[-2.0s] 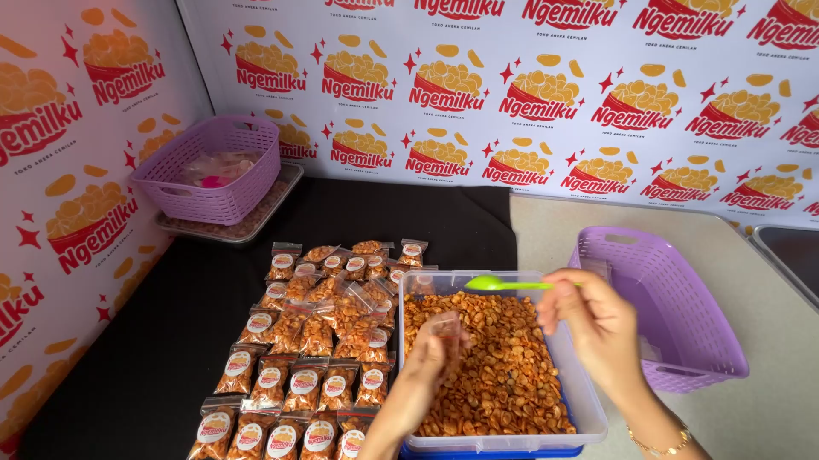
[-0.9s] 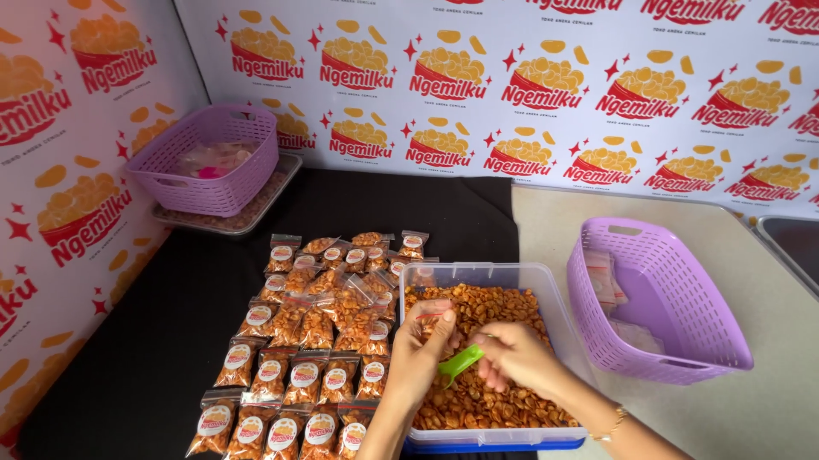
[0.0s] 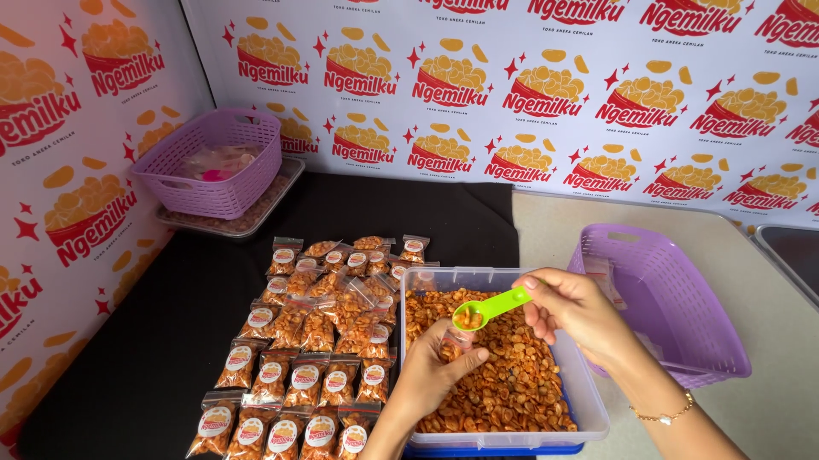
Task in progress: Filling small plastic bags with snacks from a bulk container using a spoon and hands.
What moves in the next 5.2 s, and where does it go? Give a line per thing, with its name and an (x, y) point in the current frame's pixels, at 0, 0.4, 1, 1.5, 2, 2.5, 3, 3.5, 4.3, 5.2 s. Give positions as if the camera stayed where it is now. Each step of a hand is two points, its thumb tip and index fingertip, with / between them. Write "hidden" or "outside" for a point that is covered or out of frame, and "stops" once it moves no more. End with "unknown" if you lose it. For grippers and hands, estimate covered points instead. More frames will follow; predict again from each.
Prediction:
green plastic spoon: (491, 307) (472, 321) (484, 336) (565, 346) (563, 386) (591, 381) stops
small clear zip bag: (454, 342) (455, 346) (460, 356) (468, 355) (468, 351) (469, 355) (496, 353) (500, 373) stops
left hand: (485, 352)/(473, 344) (488, 355)/(477, 339) (491, 355)/(486, 344) (487, 351)/(491, 346) (488, 352)/(490, 339) (487, 353)/(495, 340) (479, 355)/(486, 337) (500, 363)/(507, 364) (496, 370)/(496, 372) (497, 362)/(491, 370)
right hand: (526, 286)/(511, 295) (513, 310)/(496, 311) (520, 328)/(507, 327) (595, 332)/(587, 329) (579, 370)/(578, 356) (586, 373)/(632, 337) (493, 379)/(497, 343) (505, 375)/(505, 354) (502, 371)/(502, 374) (516, 365)/(515, 368)

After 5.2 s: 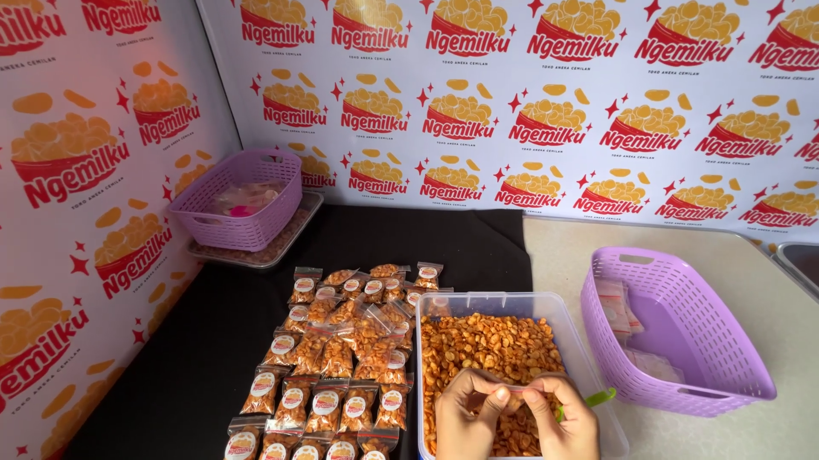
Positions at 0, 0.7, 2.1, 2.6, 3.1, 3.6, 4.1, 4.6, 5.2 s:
small clear zip bag: (512, 400) (519, 389) (367, 321) (369, 328) stops
small clear zip bag: hidden hidden (663, 365) (624, 318) (537, 367) (524, 389) (528, 400) (529, 405) (526, 420)
left hand: (510, 386)/(505, 394) (535, 410)/(523, 377) (395, 302)/(384, 287) (544, 386)/(527, 324) (526, 369)/(533, 357) (530, 388)/(545, 375) (539, 398)/(553, 384) (541, 401)/(558, 389) (547, 427)/(557, 407)
right hand: (531, 390)/(530, 393) (532, 391)/(527, 375) (653, 357)/(648, 354) (644, 325)/(640, 315) (552, 371)/(546, 356) (538, 388)/(531, 382) (537, 392)/(531, 390) (548, 393)/(535, 401) (531, 411)/(533, 413)

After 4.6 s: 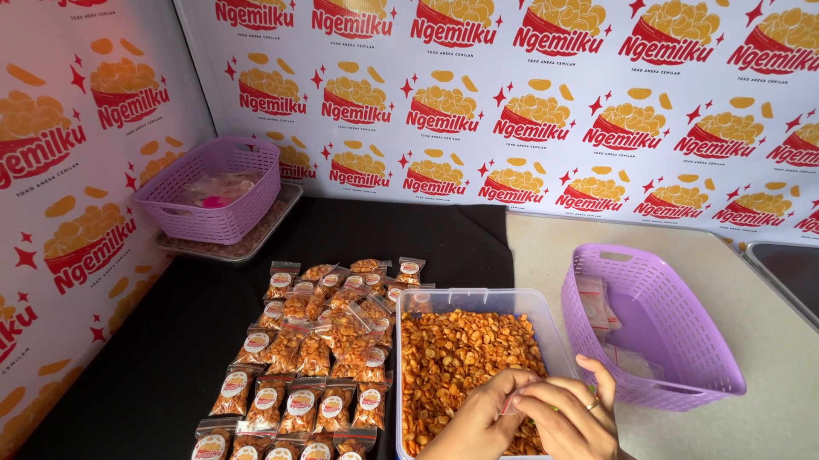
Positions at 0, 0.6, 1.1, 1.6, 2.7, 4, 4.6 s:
green plastic spoon: (566, 404) (566, 404) (566, 404) (547, 413) (427, 369) (430, 358) (501, 373)
small clear zip bag: (511, 405) (508, 420) (502, 431) (481, 406) (492, 434) (484, 417) (472, 398)
left hand: (522, 401)/(539, 389) (528, 427)/(538, 407) (507, 437)/(525, 421) (485, 413)/(498, 392) (512, 451)/(499, 429) (505, 443)/(491, 412) (495, 419)/(477, 385)
right hand: (530, 393)/(517, 401) (513, 412)/(514, 413) (519, 425)/(522, 433) (552, 402)/(543, 385) (436, 366)/(433, 370) (450, 354)/(443, 355) (521, 361)/(517, 366)

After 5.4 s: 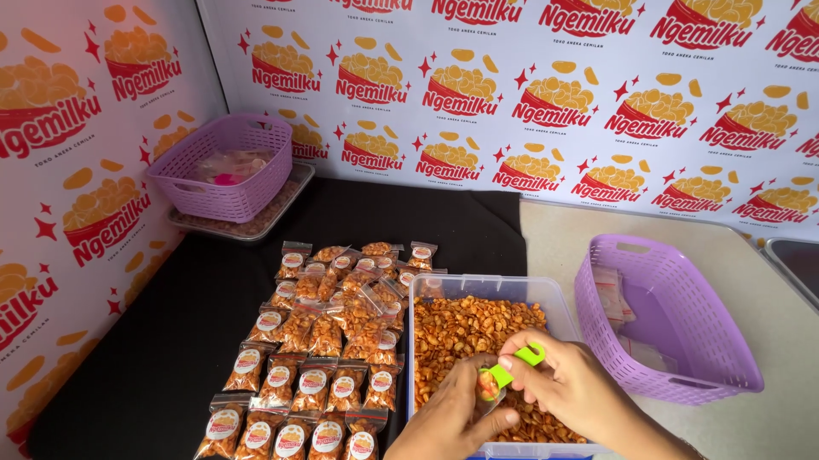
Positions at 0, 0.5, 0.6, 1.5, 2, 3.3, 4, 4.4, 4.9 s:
green plastic spoon: (509, 368) (527, 316) (505, 331) (480, 337) (515, 353) (457, 372) (460, 366) (485, 347) (511, 340)
small clear zip bag: (488, 391) (496, 398) (502, 407) (488, 395) (477, 384) (508, 401) (433, 343) (445, 350) (470, 370)
left hand: (513, 415)/(496, 364) (517, 426)/(498, 373) (522, 434)/(509, 383) (512, 424)/(495, 375) (503, 406)/(480, 360) (531, 417)/(511, 376) (436, 354)/(433, 323) (450, 367)/(456, 346) (480, 380)/(466, 345)
right hand: (504, 365)/(505, 368) (546, 309)/(531, 310) (516, 321)/(505, 321) (496, 324)/(486, 328) (535, 330)/(521, 341) (459, 356)/(457, 359) (455, 355)/(456, 367) (496, 337)/(486, 339) (523, 318)/(516, 327)

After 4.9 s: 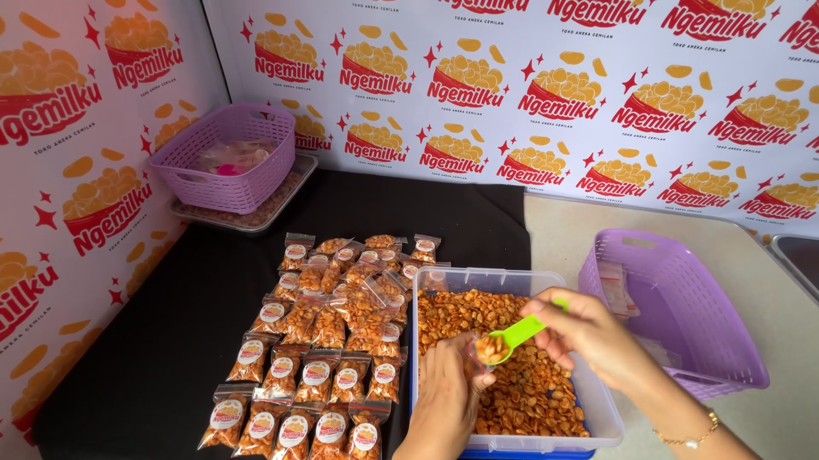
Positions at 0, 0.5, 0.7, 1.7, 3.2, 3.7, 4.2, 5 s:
green plastic spoon: (518, 332) (496, 342) (501, 331) (474, 347) (497, 359) (489, 341) (487, 348) (496, 334)
small clear zip bag: (477, 362) (475, 359) (468, 354) (446, 342) (478, 372) (453, 344) (451, 343) (463, 352)
left hand: (487, 372)/(474, 337) (485, 369)/(471, 335) (478, 364)/(464, 337) (454, 354)/(439, 319) (487, 381)/(484, 340) (461, 358)/(452, 326) (458, 357)/(446, 325) (471, 362)/(460, 325)
right hand: (532, 311)/(523, 320) (509, 339)/(500, 344) (528, 326)/(513, 326) (479, 338)/(477, 343) (524, 375)/(509, 368) (500, 335)/(494, 335) (503, 339)/(493, 344) (506, 335)/(501, 332)

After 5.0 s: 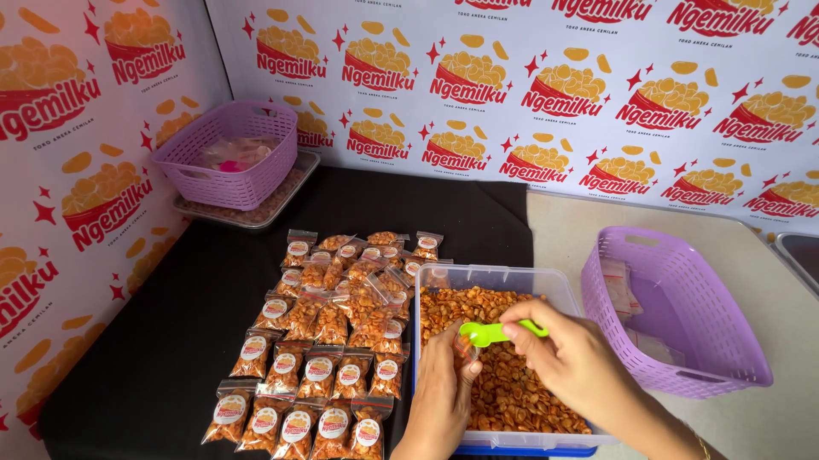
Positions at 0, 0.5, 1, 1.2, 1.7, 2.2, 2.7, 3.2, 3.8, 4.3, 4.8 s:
green plastic spoon: (499, 332) (549, 338) (584, 388) (579, 392) (591, 376) stops
small clear zip bag: (466, 350) (471, 349) (490, 366) (491, 368) (501, 366) (505, 380) (495, 379) (497, 382) (500, 382) (509, 373) (506, 391)
left hand: (474, 360)/(463, 323) (476, 361)/(465, 327) (498, 375)/(499, 359) (494, 374)/(500, 353) (501, 359)/(507, 349) (506, 369)/(500, 370) (489, 367)/(488, 371) (494, 369)/(491, 376) (484, 363)/(482, 375) (528, 391)/(503, 356) (531, 406)/(516, 374)
right hand: (510, 334)/(504, 330) (571, 345)/(564, 326) (610, 369)/(600, 350) (610, 363)/(604, 342) (533, 377)/(529, 349) (508, 375)/(508, 372) (502, 374)/(498, 367) (505, 374)/(502, 374) (516, 369)/(518, 375) (534, 366)/(531, 367) (517, 376)/(517, 374)

